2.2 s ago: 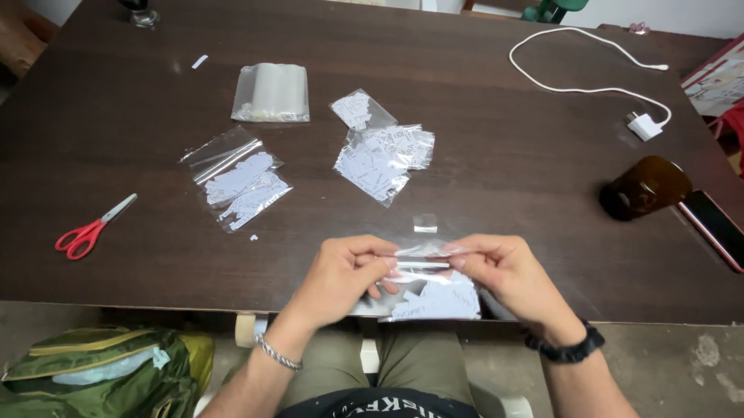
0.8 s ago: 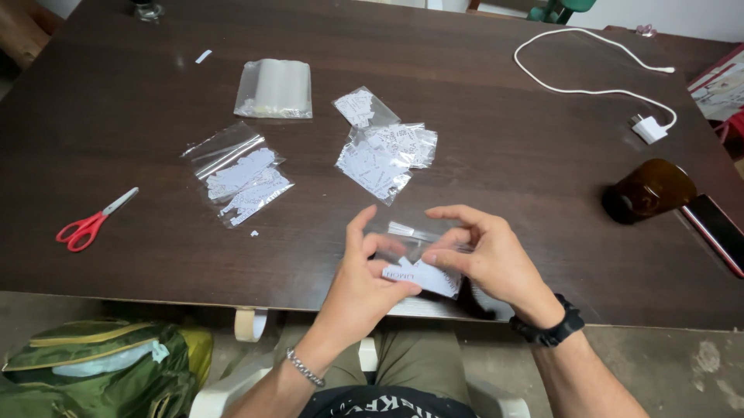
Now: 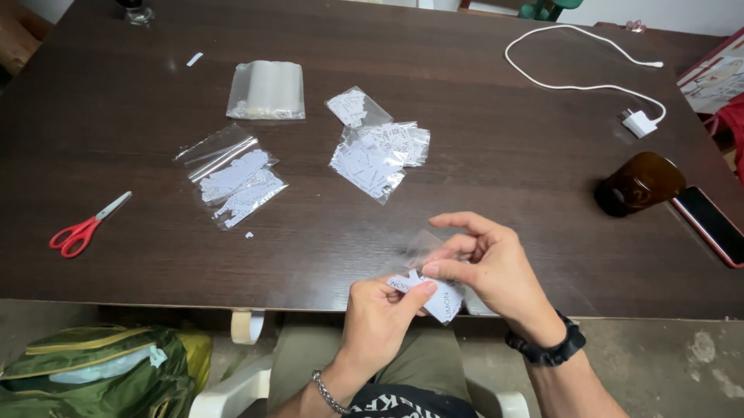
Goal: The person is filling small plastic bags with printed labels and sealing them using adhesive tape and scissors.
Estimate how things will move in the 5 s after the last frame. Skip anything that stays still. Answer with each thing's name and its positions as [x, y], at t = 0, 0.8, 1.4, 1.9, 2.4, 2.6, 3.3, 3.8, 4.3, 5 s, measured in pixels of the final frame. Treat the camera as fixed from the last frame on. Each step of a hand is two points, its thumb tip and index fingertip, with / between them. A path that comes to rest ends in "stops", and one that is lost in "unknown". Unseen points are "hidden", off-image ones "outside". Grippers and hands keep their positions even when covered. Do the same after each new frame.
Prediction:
small clear bag of printed labels (LIMON): [430, 290] [441, 285] [360, 176] stops
small clear bag of printed labels (INCIENSO): [231, 171] [231, 171] [213, 163] [218, 165] [268, 190] [300, 190] [467, 211] [465, 229] stops
short strip of clear tape: hidden hidden hidden hidden hidden hidden hidden [547, 314] [535, 320] [531, 315]
left hand: [431, 286]/[428, 305] [435, 279]/[442, 284] [265, 167]/[258, 146] [234, 181]/[237, 180] [245, 193]/[228, 193] [284, 193]/[265, 190] [326, 197]/[291, 158] [465, 232]/[437, 181] [537, 339]/[537, 351] [531, 334]/[532, 332]
right hand: [426, 270]/[430, 227] [458, 260]/[455, 231] [476, 311]/[473, 268] [381, 281]/[369, 258] [292, 200]/[313, 167] [337, 172]/[337, 173] [488, 180]/[482, 175] [658, 242]/[650, 232] [612, 368]/[599, 359] [571, 333]/[581, 303]

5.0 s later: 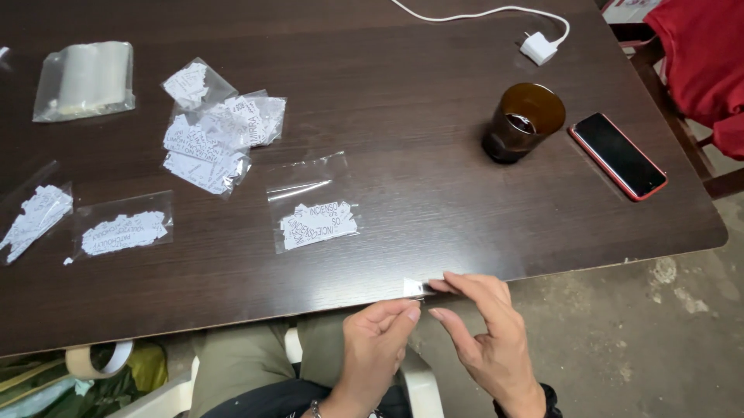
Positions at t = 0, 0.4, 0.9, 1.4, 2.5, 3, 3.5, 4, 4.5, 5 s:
small clear bag of printed labels (INCIENSO): [315, 211] [315, 211] [315, 211] [315, 211] [315, 211] [296, 211] [307, 209] [304, 206] [310, 211] [318, 208]
short strip of clear tape: [414, 290] [411, 287] [401, 287] [420, 276] [352, 288] [292, 168] [314, 163] hidden hidden hidden
left hand: [414, 311]/[420, 308] [414, 307]/[421, 310] [419, 296]/[395, 246] [410, 272]/[394, 258] [339, 302]/[352, 330] [286, 172]/[283, 170] [312, 170]/[305, 156] [306, 121]/[275, 120] [297, 161]/[301, 158] [282, 157]/[286, 133]
right hand: [435, 310]/[443, 276] [427, 292]/[437, 259] [427, 282]/[447, 264] [449, 270]/[461, 245] [362, 326]/[344, 262] [294, 223]/[290, 199] [302, 227]/[296, 204] [302, 227]/[298, 206] [303, 228]/[299, 207] [311, 174]/[315, 121]

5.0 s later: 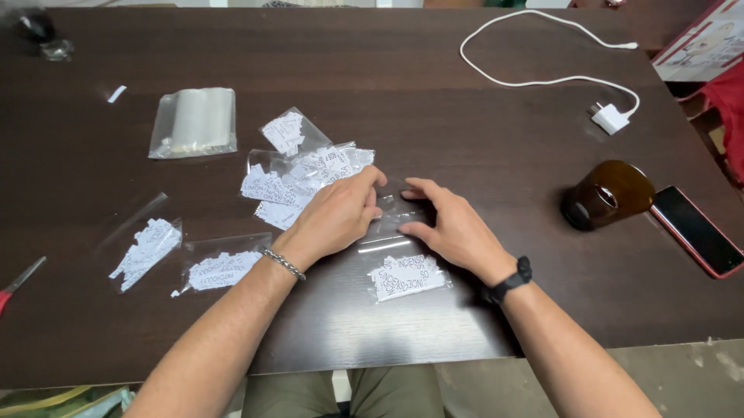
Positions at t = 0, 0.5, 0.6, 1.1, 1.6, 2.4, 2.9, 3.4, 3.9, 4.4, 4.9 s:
small clear bag of printed labels (INCIENSO): [403, 264] [405, 262] [406, 263] [407, 257] [407, 257] [420, 268] [465, 312] [449, 333] [407, 357] [398, 368] [391, 363]
left hand: [376, 213]/[380, 190] [386, 205]/[385, 205] [389, 195]/[382, 209] [397, 202]/[392, 210] [399, 208]/[404, 206] [416, 248]/[420, 245] [355, 285]/[388, 239] [425, 340]/[413, 336] [397, 363]/[381, 357] [365, 344]/[378, 339] [376, 360]/[344, 349]
right hand: [404, 232]/[408, 181] [422, 232]/[421, 187] [423, 231]/[421, 188] [411, 232]/[414, 193] [406, 227]/[412, 182] [428, 246]/[437, 204] [442, 312]/[430, 269] [502, 253]/[515, 170] [422, 330]/[408, 335] [423, 329]/[402, 332] [419, 334]/[401, 350]

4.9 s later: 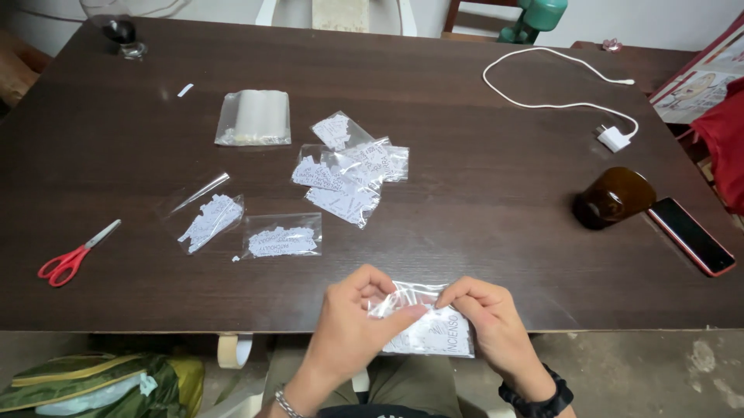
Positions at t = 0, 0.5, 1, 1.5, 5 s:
small clear bag of printed labels (INCIENSO): [428, 324] [423, 307] [418, 320] [410, 322] [353, 188]
left hand: [423, 310]/[393, 301] [426, 323]/[399, 277] [417, 329]/[399, 284] [409, 326]/[395, 355] [234, 375]/[236, 362]
right hand: [454, 299]/[438, 311] [463, 294]/[440, 303] [415, 321]/[409, 270] [406, 320]/[419, 303] unknown

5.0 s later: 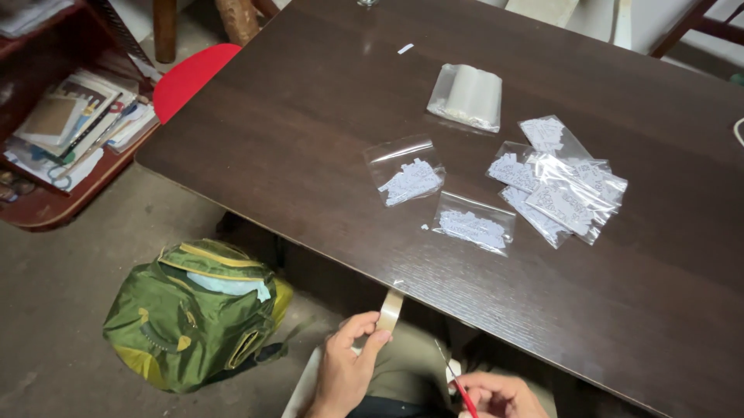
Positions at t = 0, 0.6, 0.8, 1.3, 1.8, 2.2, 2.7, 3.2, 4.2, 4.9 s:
red-handled scissors: hidden [423, 351] [421, 348] [413, 342] [448, 415] outside outside outside outside [492, 405]
roll of adhesive tape: [389, 313] [380, 336] [380, 334] [377, 332] [412, 355] [460, 374] [463, 387] [462, 382] [458, 387] [452, 368]
left hand: [384, 333]/[384, 322] [381, 345]/[379, 348] [383, 343]/[380, 352] [382, 344]/[375, 359] [408, 360]/[407, 368] [448, 381]/[430, 361] [443, 379]/[460, 333] [441, 378]/[450, 329] [444, 358]/[447, 360] [459, 346]/[460, 309]

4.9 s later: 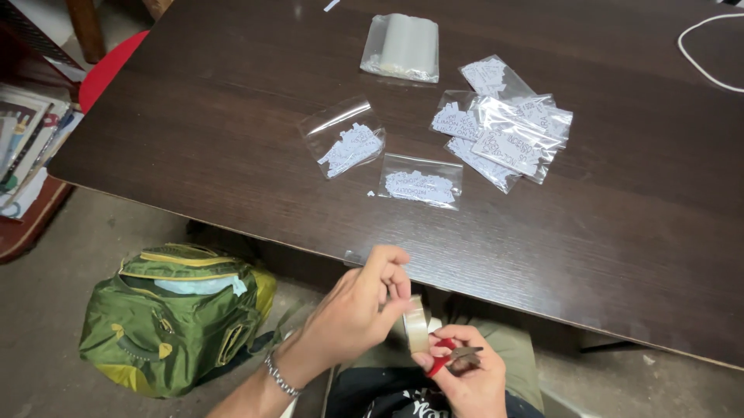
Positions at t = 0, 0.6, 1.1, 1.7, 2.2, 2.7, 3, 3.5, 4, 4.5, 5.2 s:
red-handled scissors: [448, 356] [435, 339] [439, 336] [488, 360] [457, 319] [450, 310] [495, 333] [487, 393] [511, 399] [495, 400] [531, 386]
roll of adhesive tape: [416, 326] [401, 324] [400, 323] [399, 356] [398, 360] [397, 369] [424, 387] [456, 338] [484, 335] [480, 330] [487, 333]
left hand: [412, 305]/[409, 269] [431, 263]/[400, 227] [404, 317]/[374, 301] [407, 328]/[412, 329] [404, 321]/[423, 335] [403, 327]/[422, 333] [421, 352]/[429, 355] [463, 355]/[457, 355] [477, 370]/[479, 387] [482, 362]/[478, 374] [477, 368]/[480, 384]
right hand: [416, 358]/[434, 337] [402, 349]/[418, 327] [404, 350]/[417, 326] [485, 395]/[470, 375] [461, 345]/[483, 345] [455, 337]/[459, 340] [481, 360]/[469, 337] [456, 386]/[479, 370] [491, 403]/[505, 369] [469, 376]/[490, 376] [481, 376]/[510, 362]

